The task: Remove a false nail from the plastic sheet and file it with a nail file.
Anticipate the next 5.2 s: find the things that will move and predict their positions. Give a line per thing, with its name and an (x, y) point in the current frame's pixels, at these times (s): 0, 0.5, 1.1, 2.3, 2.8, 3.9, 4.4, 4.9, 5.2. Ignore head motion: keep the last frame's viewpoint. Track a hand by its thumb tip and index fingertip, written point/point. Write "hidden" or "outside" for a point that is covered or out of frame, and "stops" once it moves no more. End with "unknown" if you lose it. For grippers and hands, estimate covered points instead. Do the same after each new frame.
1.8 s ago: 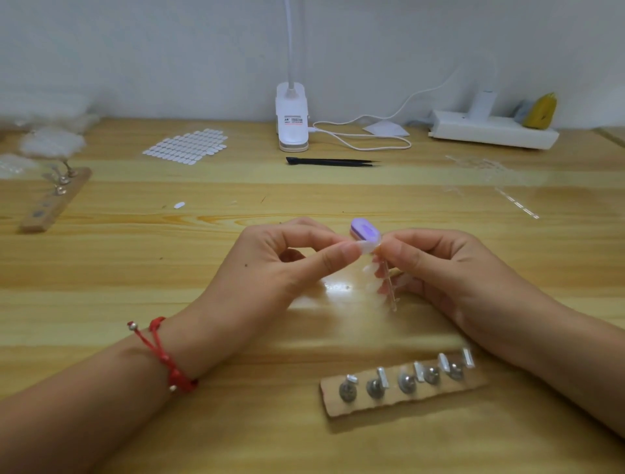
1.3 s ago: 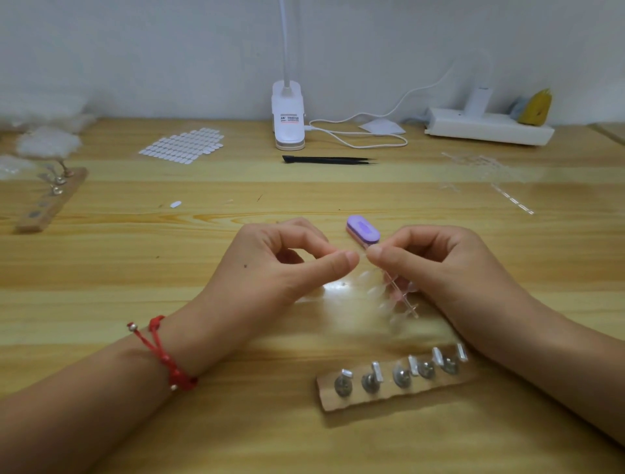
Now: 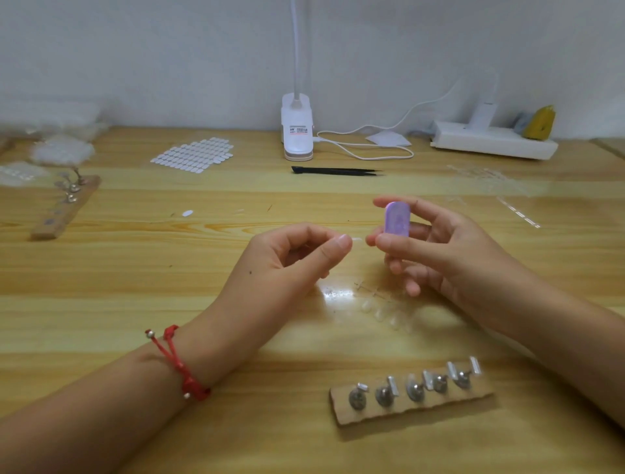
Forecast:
purple and pink nail buffer: (396, 221) (374, 230) (357, 263) (360, 255) (362, 255) (361, 244) (363, 249) (371, 233) (376, 228)
clear false nail: (355, 239) (347, 234) (348, 240) (346, 241) (352, 249) (361, 258) (355, 249) (348, 231) (353, 237)
left hand: (351, 240)/(355, 252) (343, 237)/(346, 250) (345, 233)/(355, 246) (350, 236)/(353, 262) (353, 242)/(358, 261) (365, 254)/(369, 272) (354, 239)/(359, 258) (351, 226)/(345, 256) (345, 231)/(352, 259)
right hand: (380, 246)/(368, 205) (390, 237)/(361, 226) (370, 282)/(352, 243) (373, 269)/(355, 235) (377, 262)/(353, 233) (374, 258)/(353, 227) (375, 260)/(358, 229) (373, 246)/(371, 222) (377, 238)/(374, 219)

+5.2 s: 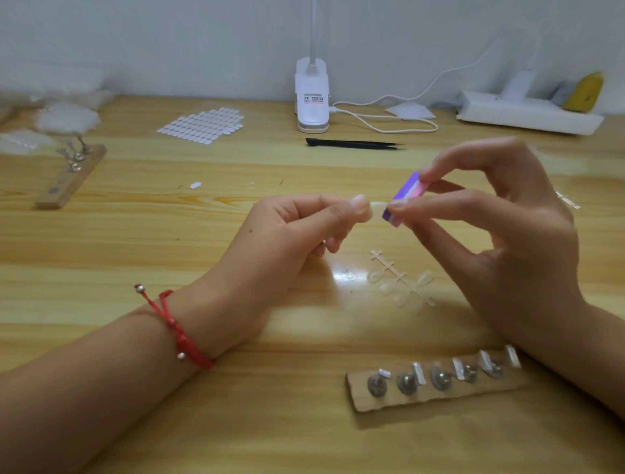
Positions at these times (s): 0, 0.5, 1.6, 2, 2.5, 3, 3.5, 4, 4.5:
purple and pink nail buffer: (404, 198) (398, 207) (403, 205) (401, 210) (413, 200) (416, 203) (403, 196) (389, 213) (382, 229)
left hand: (369, 201)/(375, 233) (372, 207)/(376, 239) (374, 203)/(380, 237) (374, 200)/(375, 232) (386, 210)/(377, 242) (385, 207)/(381, 250) (370, 205)/(377, 213) (367, 199)/(369, 207) (372, 202)/(369, 211)
right hand: (403, 212)/(402, 189) (396, 222)/(398, 206) (404, 213)/(399, 205) (397, 221)/(390, 213) (406, 212)/(402, 201) (404, 216)/(399, 222) (416, 198)/(399, 173) (403, 221)/(370, 204) (397, 229)/(362, 208)

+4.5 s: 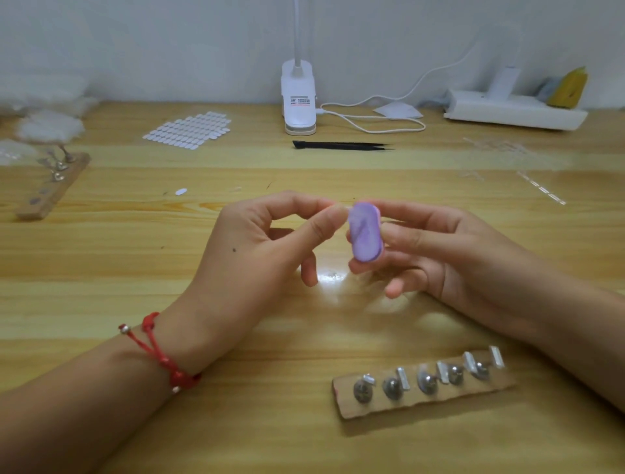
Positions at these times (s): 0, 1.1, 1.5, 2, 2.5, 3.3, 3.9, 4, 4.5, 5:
purple and pink nail buffer: (365, 232) (363, 239) (379, 216) (379, 219) (366, 238) (362, 241) (362, 238) (363, 235) (367, 235) (378, 239)
clear false nail: (351, 210) (350, 209) (350, 207) (344, 217) (352, 214) (350, 213) (351, 220) (354, 224) (364, 242) (377, 251)
left hand: (352, 206)/(352, 214) (349, 205)/(349, 218) (346, 202)/(343, 214) (345, 213)/(340, 226) (348, 209)/(354, 214) (342, 204)/(349, 211) (344, 214)/(351, 223) (346, 217)/(353, 225) (358, 232)/(365, 243) (373, 240)/(373, 253)
right hand: (380, 231)/(346, 211) (374, 236)/(342, 214) (392, 223)/(358, 199) (389, 224)/(358, 201) (379, 246)/(371, 215) (375, 240)/(346, 212) (377, 239)/(354, 214) (376, 236)/(356, 211) (379, 232)/(350, 213) (379, 231)/(352, 223)

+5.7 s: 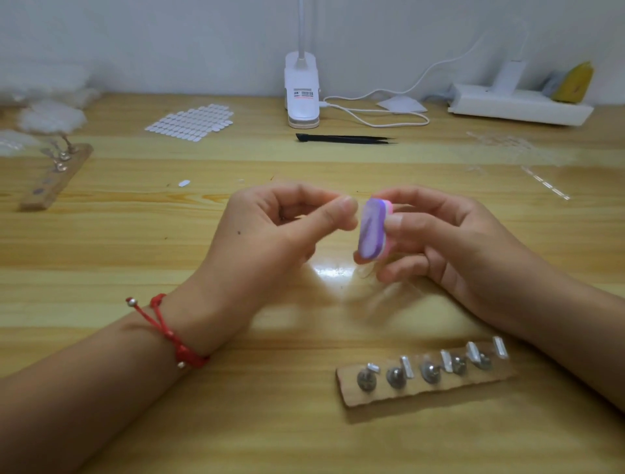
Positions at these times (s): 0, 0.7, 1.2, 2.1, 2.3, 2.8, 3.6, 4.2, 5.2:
purple and pink nail buffer: (374, 229) (372, 232) (375, 230) (386, 211) (378, 222) (385, 212) (385, 237) hidden hidden
clear false nail: (363, 208) (362, 210) (358, 207) (371, 227) (367, 219) (368, 221) (359, 204) (366, 205) (379, 231)
left hand: (359, 200)/(359, 210) (360, 208)/(361, 216) (358, 203)/(358, 213) (367, 214)/(370, 224) (364, 209)/(364, 217) (366, 210)/(366, 218) (359, 207)/(359, 214) (374, 208)/(365, 212) (396, 251)/(376, 222)
right hand: (384, 222)/(371, 206) (388, 222)/(374, 207) (386, 227)/(383, 210) (392, 216)/(390, 200) (388, 226)/(388, 207) (394, 218)/(396, 202) (386, 233)/(389, 218) (374, 237)/(370, 225) (387, 213)/(365, 245)

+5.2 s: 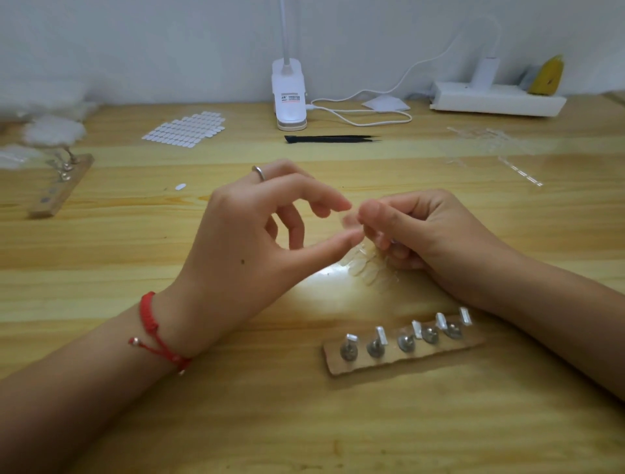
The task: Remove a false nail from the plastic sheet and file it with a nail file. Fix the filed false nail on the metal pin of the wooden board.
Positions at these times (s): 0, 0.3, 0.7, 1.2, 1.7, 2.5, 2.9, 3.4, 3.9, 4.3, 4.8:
purple and pink nail buffer: hidden (401, 235) (467, 210) (370, 328) (406, 307) (461, 273) (462, 274) (463, 274) (464, 274) (463, 274) (466, 270)
clear false nail: (353, 217) (354, 261) (333, 239) (322, 240) (309, 219) (341, 287) (342, 291) (342, 291) (343, 294) (343, 294) (335, 294)
wooden board with five metal pins: (402, 347) (402, 347) (402, 347) (389, 396) (403, 364) (385, 313) (386, 305) (386, 306) (387, 305) (386, 304) (381, 309)
left hand: (369, 234)/(351, 210) (374, 283)/(360, 257) (340, 254)/(345, 230) (328, 258)/(336, 228) (313, 234)/(320, 206) (351, 314)/(355, 281) (355, 320)/(356, 287) (352, 315)/(357, 286) (355, 318)/(356, 286) (354, 314)/(347, 290) (280, 195)/(281, 175)
right hand: (357, 200)/(343, 231) (364, 188)/(343, 213) (394, 301)/(354, 241) (386, 354)/(391, 375) (405, 389)/(470, 397) (425, 323)/(417, 303) (428, 322)/(419, 302) (424, 323)/(417, 301) (425, 322)/(417, 299) (426, 321)/(413, 297) (431, 323)/(392, 268)

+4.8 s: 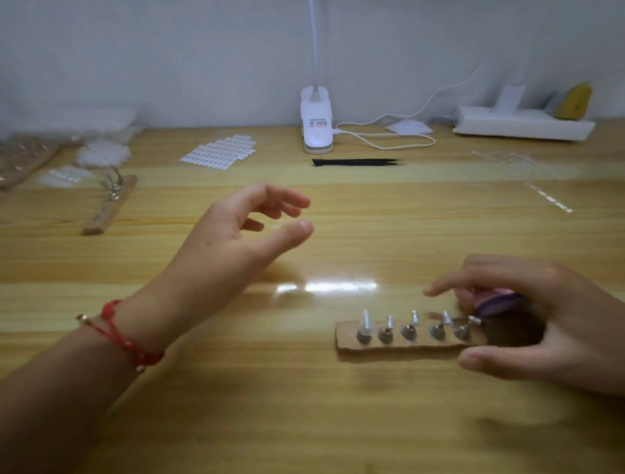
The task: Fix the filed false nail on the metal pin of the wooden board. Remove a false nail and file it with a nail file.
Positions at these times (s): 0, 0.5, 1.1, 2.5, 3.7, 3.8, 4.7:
purple and pink nail buffer: (498, 303) (506, 281) (514, 259) (438, 192) (427, 217) (432, 213) (389, 216)
clear plastic strip of false nails: (289, 221) (289, 221) (340, 234) (389, 195) (384, 236) (390, 229) (370, 252)
clear false nail: hidden hidden hidden hidden (377, 224) (375, 217) (374, 207)
left hand: (317, 225)/(316, 205) (296, 240)/(307, 176) (344, 252)/(332, 180) (392, 201)/(372, 163) (376, 222)/(381, 226) (373, 216)/(373, 224) (370, 205)/(377, 216)
right hand: (464, 354)/(422, 296) (495, 255)/(448, 240) (465, 255)/(450, 263) (386, 189)/(390, 199) (379, 232)/(382, 238) (380, 225)/(389, 235) (397, 209)/(368, 196)

